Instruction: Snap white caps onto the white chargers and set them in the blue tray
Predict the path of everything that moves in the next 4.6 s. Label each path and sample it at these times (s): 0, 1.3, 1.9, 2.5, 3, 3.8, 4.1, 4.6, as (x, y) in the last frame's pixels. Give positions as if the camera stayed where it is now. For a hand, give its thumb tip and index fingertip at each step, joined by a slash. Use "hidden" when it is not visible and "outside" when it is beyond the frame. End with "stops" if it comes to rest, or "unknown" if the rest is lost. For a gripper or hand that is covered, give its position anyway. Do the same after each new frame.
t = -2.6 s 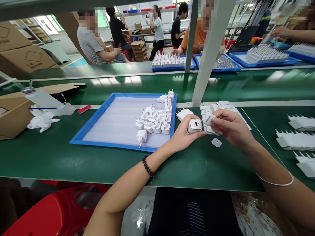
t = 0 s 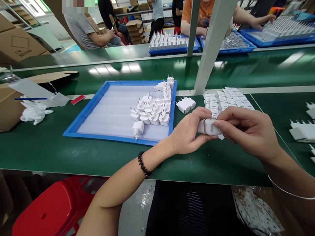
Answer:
left hand: (219, 139)/(212, 122) (221, 142)/(215, 122) (222, 143)/(215, 121) (223, 143)/(215, 124) (223, 143)/(215, 123) (219, 141)/(216, 125) (219, 143)/(216, 126) (222, 146)/(216, 126)
right hand: (213, 122)/(220, 133) (215, 127)/(224, 135) (215, 128)/(224, 135) (211, 133)/(224, 135) (210, 132)/(226, 135) (209, 132)/(225, 132) (208, 132)/(225, 133) (208, 132)/(227, 134)

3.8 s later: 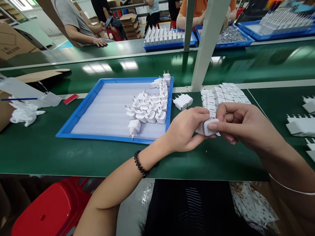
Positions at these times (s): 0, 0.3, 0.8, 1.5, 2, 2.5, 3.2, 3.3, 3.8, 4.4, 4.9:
white charger: (204, 128) (203, 128) (203, 128) (203, 126) (203, 127) (204, 128) (201, 125) (201, 125) (199, 127) (197, 129) (197, 123)
white charger cap: (212, 127) (211, 128) (210, 127) (209, 126) (210, 127) (210, 127) (206, 124) (205, 125) (201, 126) (198, 127) (198, 121)
left hand: (216, 139)/(213, 123) (216, 140)/(212, 123) (218, 144)/(213, 123) (216, 143)/(214, 124) (218, 145)/(214, 123) (219, 145)/(213, 124) (216, 138)/(208, 121) (215, 139)/(208, 123) (216, 140)/(207, 123) (210, 130)/(198, 129) (200, 118)/(201, 118)
right hand: (206, 130)/(222, 129) (205, 129)/(222, 131) (204, 130)/(223, 131) (207, 128)/(222, 131) (206, 131)/(224, 132) (204, 131)/(222, 132) (202, 126)/(219, 121) (208, 116)/(219, 115) (222, 107)/(214, 113) (210, 112)/(208, 119) (210, 109)/(208, 116)

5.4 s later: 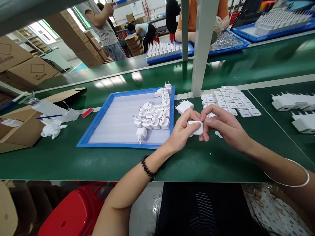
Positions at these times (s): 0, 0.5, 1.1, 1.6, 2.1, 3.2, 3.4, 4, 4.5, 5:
white charger: (195, 128) (197, 126) (199, 130) (202, 129) (197, 118) (202, 131) (200, 132) (196, 130) (201, 127) (203, 133)
white charger cap: (195, 127) (197, 126) (201, 130) (202, 128) (198, 117) (203, 131) (201, 132) (196, 130) (201, 127) (203, 133)
left hand: (202, 123)/(198, 124) (205, 123)/(199, 121) (211, 133)/(200, 120) (203, 122)/(197, 116) (196, 113)/(206, 112) (205, 126)/(204, 124) (207, 128)/(203, 123) (214, 136)/(201, 134) (197, 115)/(205, 127) (200, 118)/(208, 130)
right hand: (204, 120)/(204, 123) (196, 133)/(200, 125) (202, 135)/(206, 130) (202, 132)/(199, 128) (196, 131)/(191, 112) (196, 141)/(189, 122) (196, 138)/(188, 123) (194, 136)/(185, 126) (194, 139)/(189, 122) (195, 142)/(189, 127)

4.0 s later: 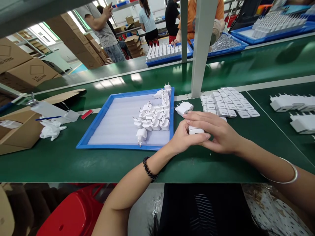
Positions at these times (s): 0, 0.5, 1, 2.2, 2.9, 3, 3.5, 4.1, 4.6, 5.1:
white charger: (196, 131) (201, 127) (203, 133) (203, 134) (194, 130) (200, 122) (210, 84) (196, 99) (192, 104) (193, 103)
white charger cap: (196, 130) (201, 128) (203, 133) (203, 134) (194, 130) (200, 118) hidden hidden hidden hidden
left hand: (214, 137)/(201, 135) (197, 116)/(204, 128) (200, 119)/(207, 130) (199, 121)/(205, 132) (194, 115)/(203, 129) (191, 113)/(203, 123) (191, 124)/(192, 120) (183, 122)/(182, 118) (188, 122)/(187, 120) (236, 157)/(234, 138)
right hand: (194, 137)/(185, 127) (194, 140)/(189, 123) (195, 143)/(189, 128) (195, 142)/(188, 128) (188, 140)/(186, 125) (194, 128)/(191, 116) (206, 84)/(207, 79) (195, 102)/(195, 98) (194, 103)/(186, 98) (151, 99)/(150, 103)

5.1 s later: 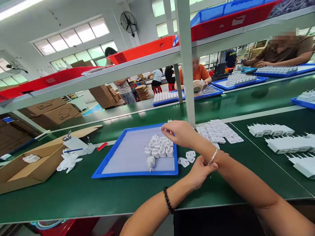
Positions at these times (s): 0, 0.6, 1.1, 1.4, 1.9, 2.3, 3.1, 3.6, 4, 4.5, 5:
white charger: (193, 132) (193, 132) (167, 159) stops
white charger: (184, 139) (184, 139) (184, 139) (184, 139) (186, 139) (185, 138) (190, 143) (192, 145) stops
white charger cap: (198, 149) (198, 149) (198, 149) (198, 149) (198, 149) (199, 147) (200, 138) (202, 136) (197, 140) stops
left hand: (222, 167)/(225, 158) (223, 170)/(221, 168) (213, 158)/(210, 158) (205, 158)/(210, 158) (180, 148)/(187, 140) (182, 147)/(187, 143) (196, 143)/(194, 143) (201, 148)/(193, 138) (197, 146)/(197, 140) (199, 147)/(199, 141) (198, 146)/(199, 142)
right hand: (164, 131)/(162, 133) (189, 132)/(189, 128) (168, 160)/(161, 156) (193, 139)/(192, 141) (199, 152)/(200, 149) (199, 149)/(198, 146) (200, 136)/(202, 140) (201, 133)/(203, 136) (199, 139)/(198, 139) stops

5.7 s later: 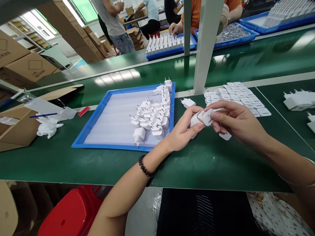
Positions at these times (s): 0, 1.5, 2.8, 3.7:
white charger cap: (208, 117) (207, 120) (208, 122) (202, 123)
left hand: (206, 124)/(206, 115) (208, 130)/(208, 117) (210, 130)/(210, 119) (210, 134)/(204, 122)
right hand: (209, 115)/(203, 112) (206, 118)/(203, 109) (207, 120)/(207, 113) (205, 121)/(208, 119)

